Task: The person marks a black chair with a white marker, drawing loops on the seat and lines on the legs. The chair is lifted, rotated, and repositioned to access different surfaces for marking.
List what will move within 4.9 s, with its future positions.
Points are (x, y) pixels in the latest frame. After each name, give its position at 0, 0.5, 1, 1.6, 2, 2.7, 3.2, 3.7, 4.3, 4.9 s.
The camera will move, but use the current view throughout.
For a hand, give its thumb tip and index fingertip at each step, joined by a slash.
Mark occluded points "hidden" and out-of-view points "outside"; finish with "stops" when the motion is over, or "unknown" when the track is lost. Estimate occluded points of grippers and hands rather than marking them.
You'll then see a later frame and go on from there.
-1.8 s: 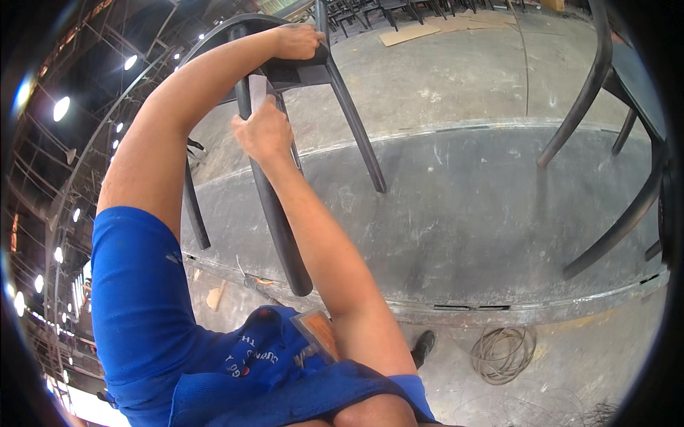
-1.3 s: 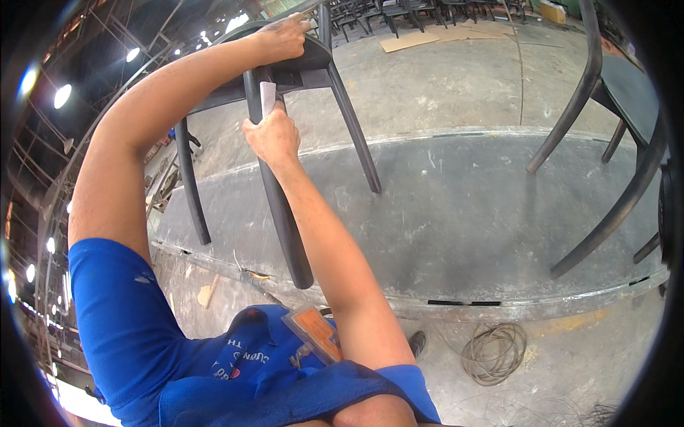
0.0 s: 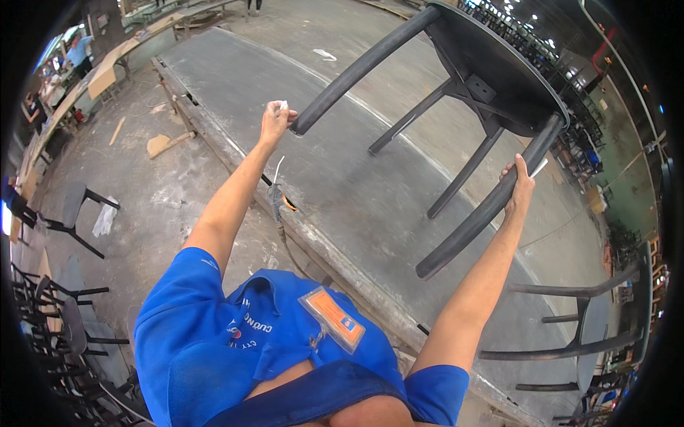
black wooden chair: (486, 83) (485, 88) (493, 100) (503, 121) (477, 112) (396, 100) (465, 99) (448, 81) (450, 79) (454, 84)
white chalk marker: (283, 106) (298, 128) (314, 153) (332, 197) (344, 227) (301, 179) (275, 150) (291, 121) (293, 100) (516, 98)
folded sandpaper: (539, 168) (541, 168) (540, 167) (528, 169) (474, 227) (469, 215) (501, 226) (512, 183) (511, 169) (497, 198)
left hand: (286, 106)/(285, 105) (316, 120)/(321, 114) (314, 157)/(314, 149) (429, 232)/(434, 242) (342, 226)/(349, 232) (247, 206)/(256, 216) (271, 149)/(280, 156) (288, 121)/(292, 121) (298, 99)/(302, 98) (511, 96)/(516, 99)
right hand: (517, 155)/(513, 162) (519, 156)/(514, 164) (519, 155)/(514, 162) (511, 154)/(501, 163) (480, 215)/(468, 211) (472, 209)/(452, 204) (499, 220)/(484, 224) (506, 178)/(495, 188) (504, 162)/(496, 176) (492, 188)/(490, 196)

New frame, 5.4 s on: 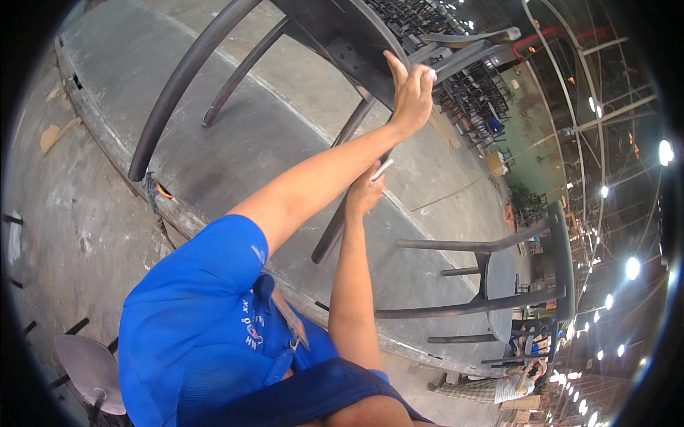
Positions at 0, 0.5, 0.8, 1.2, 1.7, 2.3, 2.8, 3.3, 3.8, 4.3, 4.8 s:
black wooden chair: (353, 48) (342, 48) (333, 40) (337, 34) (338, 34) (322, 36) (319, 30) (325, 43) (346, 124) (354, 101) (334, 40)
white chalk marker: (432, 74) (358, 139) (273, 146) (133, 155) (108, 149) (232, 16) (226, 2) (158, 36) (148, 57) (140, 76) (134, 94)
folded sandpaper: (382, 170) (365, 174) (366, 168) (380, 153) (379, 163) (369, 188) (376, 185) (381, 167) (347, 219) (345, 234) (356, 183)
left hand: (429, 74)/(431, 77) (355, 141)/(359, 134) (272, 148)/(271, 142) (137, 155)/(136, 151) (110, 151)/(109, 147) (227, 21)/(227, 7) (224, 4)/outside (161, 37)/(164, 36) (172, 38)/(170, 37) (171, 39)/(167, 37) (133, 95)/(133, 95)
right hand: (378, 160)/(375, 168) (361, 166)/(361, 172) (360, 161)/(364, 164) (373, 146)/(362, 154) (373, 155)/(363, 162) (364, 180)/(356, 184) (369, 178)/(360, 184) (372, 164)/(360, 172) (346, 206)/(335, 202) (338, 221)/(336, 219) (348, 173)/(344, 177)

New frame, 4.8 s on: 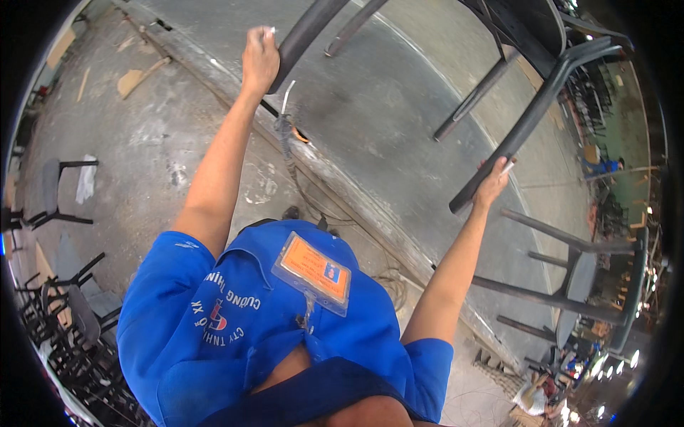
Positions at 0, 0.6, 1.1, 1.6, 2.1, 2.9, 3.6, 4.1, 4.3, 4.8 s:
black wooden chair: (524, 32) (502, 15) (508, 17) (470, 6) outside (513, 17) (514, 4) (528, 26) (530, 34) (521, 31)
white chalk marker: (270, 31) (261, 136) (305, 151) (356, 170) (339, 145) (303, 98) outside hidden hidden hidden
folded sandpaper: (507, 169) (490, 165) (489, 149) (403, 188) (461, 152) (528, 187) (533, 168) (506, 189) (499, 195) (494, 195)
left hand: (271, 33)/(268, 32) (262, 136)/(262, 132) (306, 161)/(309, 154) (361, 173)/(366, 174) (275, 188)/(280, 183) (296, 95)/(308, 107) outside unknown
right hand: (504, 158)/(494, 158) (490, 157)/(483, 152) (487, 145)/(480, 141) (395, 185)/(410, 173) (453, 144)/(440, 136) (524, 181)/(498, 173) (531, 160)/(502, 159) (506, 183)/(485, 175) (497, 188)/(478, 180) (494, 188)/(473, 178)

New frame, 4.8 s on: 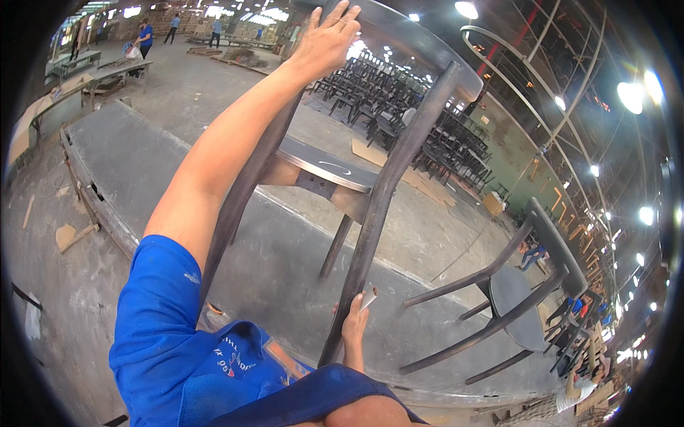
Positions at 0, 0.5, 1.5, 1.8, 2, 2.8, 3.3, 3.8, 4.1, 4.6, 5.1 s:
black wooden chair: (317, 179) (314, 161) (312, 152) (312, 147) (312, 148) (310, 147) (318, 162) (331, 172) (335, 172) (336, 168) (322, 159)
white chalk marker: (356, 38) (308, 93) (297, 110) (273, 155) (250, 205) (206, 281) (328, 223) (329, 215) (344, 184) (344, 172) (328, 209)
folded sandpaper: (368, 299) (375, 271) (383, 268) (384, 250) (383, 242) (377, 231) (349, 257) (331, 264) (323, 260) (322, 253) (328, 243)
left hand: (356, 36)/(355, 28) (306, 95)/(308, 80) (294, 114)/(290, 106) (270, 160)/(266, 153) (246, 207)/(242, 201) (204, 279)/(203, 275) (321, 223)/(327, 218) (325, 214)/(332, 210) (337, 188)/(345, 183) (337, 172)/(358, 162) (322, 212)/(339, 198)
right hand: (362, 294)/(348, 296) (368, 266)/(351, 276) (374, 264)/(357, 274) (376, 246)/(360, 259) (375, 239)/(358, 254) (369, 229)/(351, 244) (346, 252)/(332, 257) (329, 264)/(318, 264) (321, 261)/(311, 265) (321, 254)/(312, 255) (327, 242)/(318, 245)

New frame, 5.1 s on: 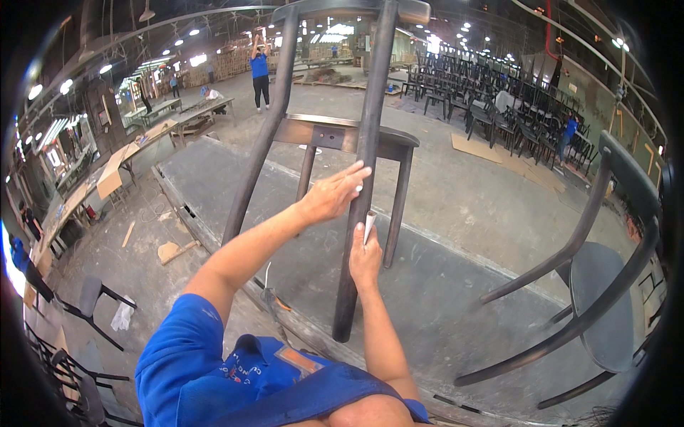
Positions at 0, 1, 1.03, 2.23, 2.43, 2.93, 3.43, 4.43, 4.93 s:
black wooden chair: (342, 139) (304, 146) (302, 146) (299, 146) (300, 141) (315, 152) (302, 149) (300, 159) (335, 133)
white chalk marker: (358, 189) (230, 210) (229, 210) (223, 205) (226, 197) (231, 207) (238, 216) (239, 209) (307, 249)
folded sandpaper: (369, 226) (351, 172) (351, 160) (373, 115) (382, 192) (378, 285) (361, 249) (365, 209) (350, 254)
left hand: (355, 194)/(365, 174) (230, 210)/(230, 208) (229, 210)/(229, 209) (223, 206)/(225, 204) (225, 198)/(227, 196) (238, 172)/(240, 172) (238, 214)/(236, 209) (239, 211)/(235, 208) (308, 251)/(313, 249)
right hand: (361, 224)/(361, 230) (342, 168)/(371, 135) (342, 155)/(374, 123) (353, 122)/(384, 122) (368, 193)/(394, 185) (371, 272)/(383, 267) (348, 242)/(358, 253) (353, 207)/(360, 221) (338, 247)/(352, 255)

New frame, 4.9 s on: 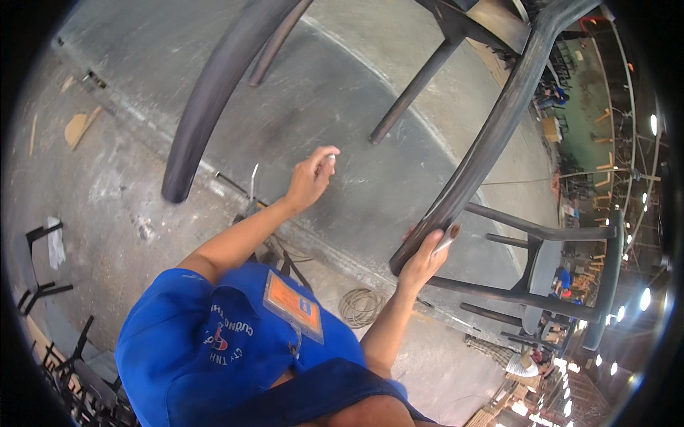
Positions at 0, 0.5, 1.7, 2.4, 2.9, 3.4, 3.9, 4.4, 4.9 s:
black wooden chair: (470, 27) (479, 39) outside outside outside outside outside outside outside
white chalk marker: (331, 158) (402, 80) (339, 206) (322, 247) hidden hidden hidden hidden (180, 237)
folded sandpaper: (447, 238) (435, 264) (442, 224) (412, 210) (406, 199) (397, 182) (368, 214) (295, 242) (403, 122)
left hand: (334, 163)/(339, 158) (413, 81)/(408, 82) (342, 208)/(345, 209) (325, 245)/(329, 246) (260, 213)/(263, 204) (160, 152)/(142, 135) (258, 205)/(258, 194) (237, 229)/(257, 227) (174, 245)/(186, 235)
right hand: (440, 230)/(433, 221) (428, 254)/(422, 245) (434, 216)/(423, 208) (406, 212)/(405, 188) (403, 203)/(401, 182) (389, 187)/(392, 171) (361, 217)/(374, 196) (294, 253)/(287, 219) (412, 111)/(396, 105)

